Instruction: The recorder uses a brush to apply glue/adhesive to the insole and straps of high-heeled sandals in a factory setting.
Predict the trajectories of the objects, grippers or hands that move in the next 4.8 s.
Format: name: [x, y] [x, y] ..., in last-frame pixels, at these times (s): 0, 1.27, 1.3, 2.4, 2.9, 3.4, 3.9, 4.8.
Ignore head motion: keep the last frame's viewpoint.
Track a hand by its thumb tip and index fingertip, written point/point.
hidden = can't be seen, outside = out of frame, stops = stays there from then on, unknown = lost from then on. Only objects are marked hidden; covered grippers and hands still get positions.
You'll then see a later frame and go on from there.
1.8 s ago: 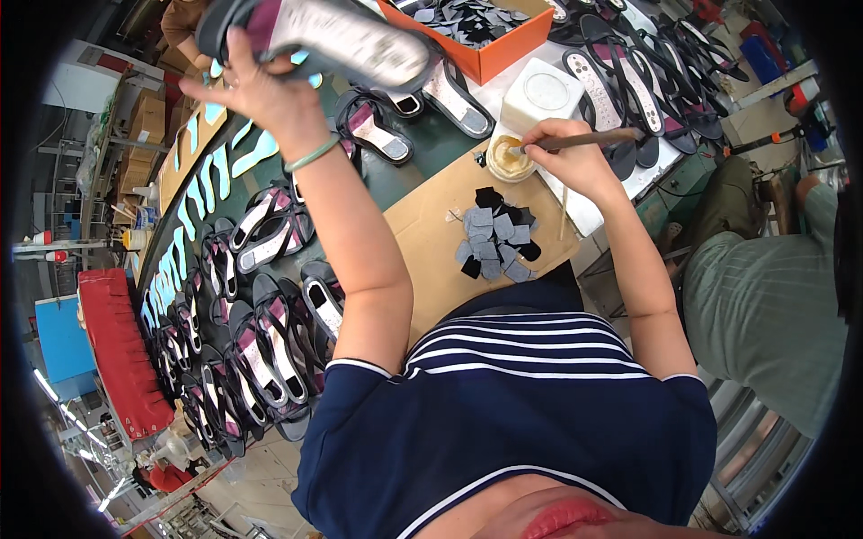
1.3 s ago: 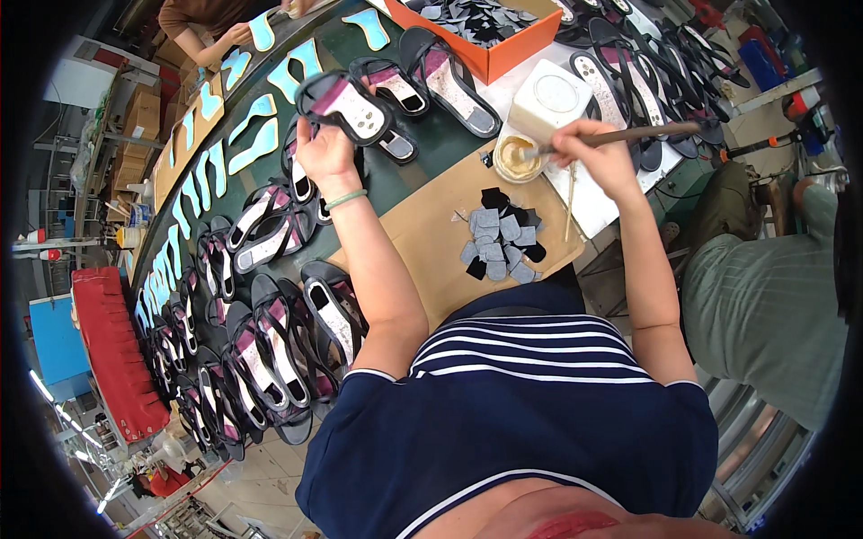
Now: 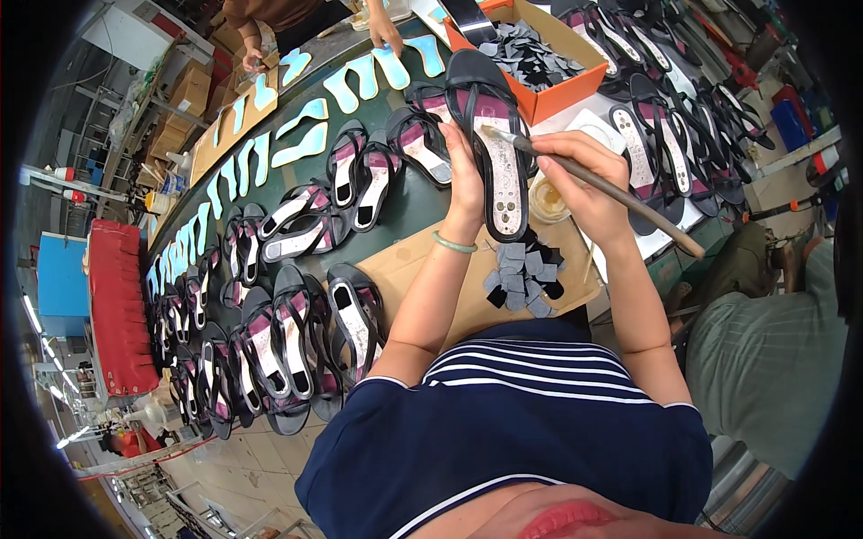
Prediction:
black strappy sandal with white and purple insole: [495, 148] [487, 149] [487, 149] [470, 142] [459, 138] [456, 139] [475, 144] [479, 146]
long-handled glue brush: [593, 182] [549, 191] [550, 192] [538, 213] [535, 232] [563, 246] [542, 191] [534, 187]
left hand: [439, 123]/[486, 106] [435, 128]/[478, 110] [435, 129]/[475, 109] [420, 143]/[452, 116] [411, 154]/[437, 119] [414, 147]/[433, 113] [421, 129]/[470, 106] [423, 131]/[481, 114]
right hand: [546, 157]/[541, 143] [514, 155]/[510, 135] [515, 155]/[511, 136] [509, 161]/[514, 142] [505, 173]/[512, 157] [517, 193]/[522, 177] [504, 150]/[503, 132] [496, 155]/[495, 136]

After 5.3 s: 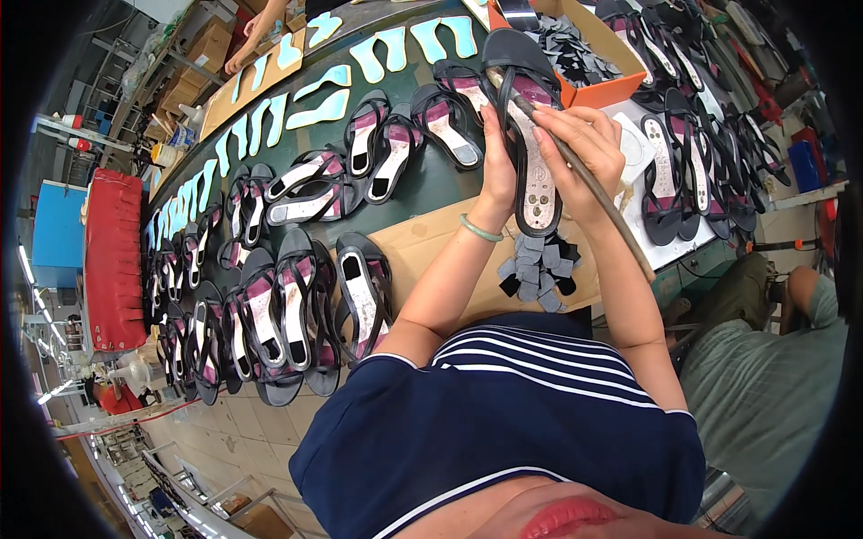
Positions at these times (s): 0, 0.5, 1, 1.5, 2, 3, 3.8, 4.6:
black strappy sandal with white and purple insole: [529, 135] [534, 137] [532, 135] [524, 125] [496, 102] [462, 107] [502, 122] [534, 127]
long-handled glue brush: [580, 167] [630, 129] [656, 131] [648, 164] [616, 228] [641, 200] [692, 172] [656, 161]
left hand: [484, 107]/[537, 102] [483, 108]/[533, 98] [473, 108]/[528, 97] [463, 101]/[514, 89] [428, 82]/[489, 60] [401, 79]/[450, 65] [445, 90]/[500, 88] [478, 88]/[533, 81]
right hand: [542, 135]/[543, 116] [572, 113]/[569, 99] [578, 119]/[577, 107] [584, 141]/[585, 134] [569, 189]/[569, 181] [607, 198]/[604, 194] [722, 188]/[707, 168] [622, 146]/[612, 139]

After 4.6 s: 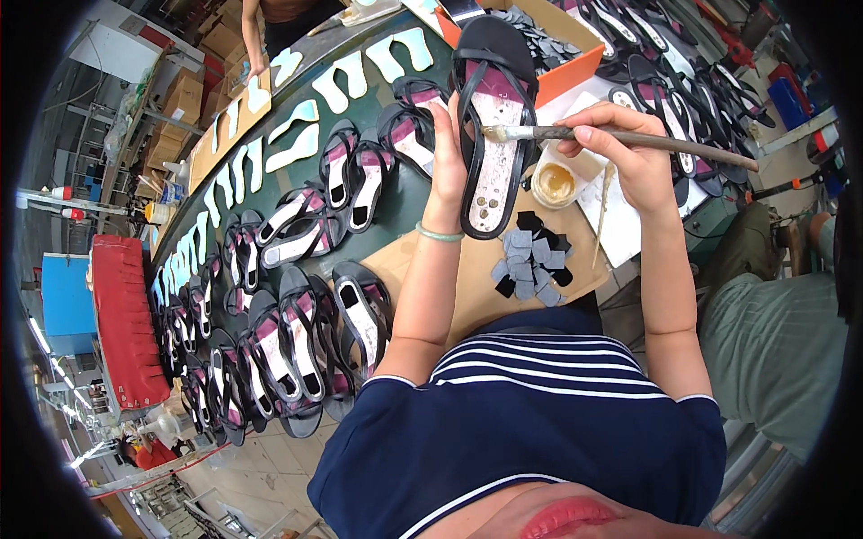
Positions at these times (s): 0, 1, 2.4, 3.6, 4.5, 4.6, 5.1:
black strappy sandal with white and purple insole: [494, 128] [482, 124] [542, 189] [478, 80] [430, 97] [428, 100] [416, 102]
long-handled glue brush: [620, 137] [592, 196] [582, 134] [583, 175] [557, 206] [558, 207] [559, 221]
left hand: [429, 102]/[484, 82] [416, 87]/[470, 70] [544, 124]/[562, 145] [438, 97]/[450, 62] [402, 127]/[396, 87] [398, 129]/[395, 88] [386, 141]/[382, 92]
right hand: [582, 129]/[570, 124] [559, 198]/[548, 190] [573, 164]/[550, 156] [544, 133]/[549, 114] [513, 157]/[521, 144] [514, 161]/[522, 147] [522, 175]/[530, 165]

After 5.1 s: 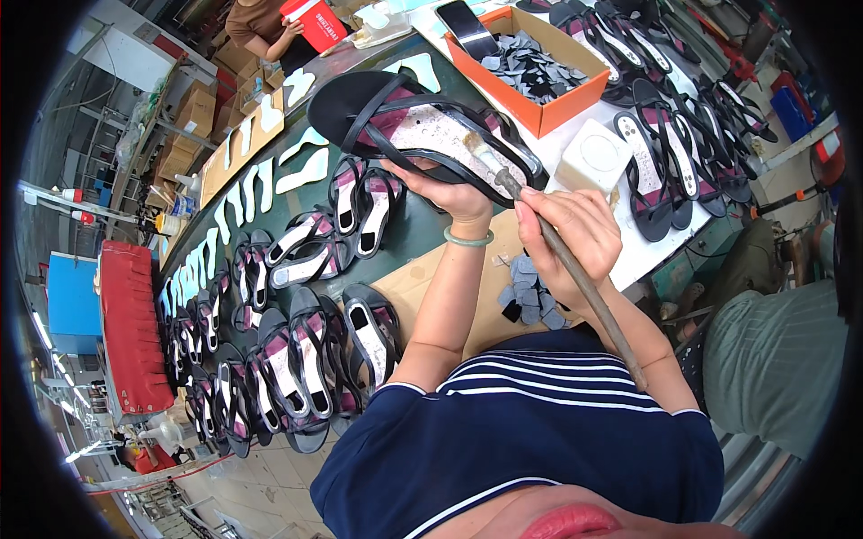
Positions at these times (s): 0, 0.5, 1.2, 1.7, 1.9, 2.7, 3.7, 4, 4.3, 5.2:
black strappy sandal with white and purple insole: [425, 135] [409, 139] [383, 149] [380, 150] [380, 150] [356, 167] [473, 158] [462, 151] [466, 149] [469, 153]
long-handled glue brush: [561, 253] [565, 263] [566, 273] [582, 267] [619, 192] [563, 229] [605, 154] [677, 192] [590, 255] [588, 260]
left hand: [396, 173]/[392, 124] [373, 178]/[375, 125] [345, 186]/[349, 132] [343, 193]/[346, 136] [335, 187]/[347, 128] [311, 178]/[329, 136] [421, 136]/[462, 116] [402, 141]/[445, 118] [403, 142]/[444, 116] [412, 139]/[451, 115]
right hand: [525, 209]/[534, 200] [528, 221]/[536, 209] [525, 228]/[535, 218] [531, 218]/[541, 214] [598, 166]/[587, 183] [564, 267]/[565, 258] [559, 159]/[561, 138] [729, 143]/[667, 104] [564, 238]/[549, 229] [542, 236]/[530, 226]

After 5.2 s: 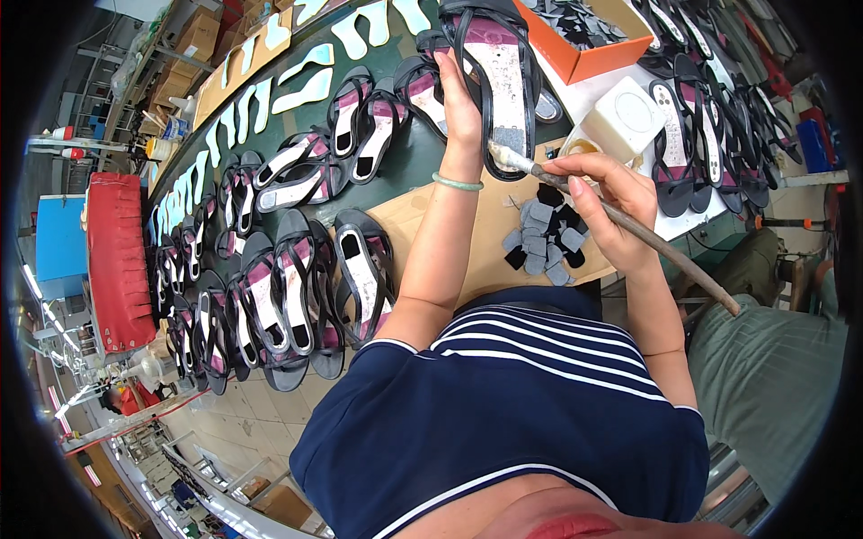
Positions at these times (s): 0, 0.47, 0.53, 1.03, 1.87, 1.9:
black strappy sandal with white and purple insole: [498, 81] [493, 79] [477, 78] [493, 91] [479, 76] [482, 76]
long-handled glue brush: [620, 218] [648, 209] [682, 199] [713, 193] [732, 221] [730, 222]
small gray fabric patch: [510, 144] [503, 145] [491, 140] [505, 139] [507, 122] [511, 120]
left hand: [436, 56]/[483, 39] [427, 61]/[477, 47] [411, 64]/[465, 49] [443, 74]/[507, 78] [436, 63]/[496, 60] [442, 60]/[499, 57]
right hand: [575, 181]/[562, 167] [617, 181]/[601, 157] [678, 177]/[657, 143] [744, 186]/[723, 155] [754, 219]/[742, 191] [754, 221]/[741, 193]

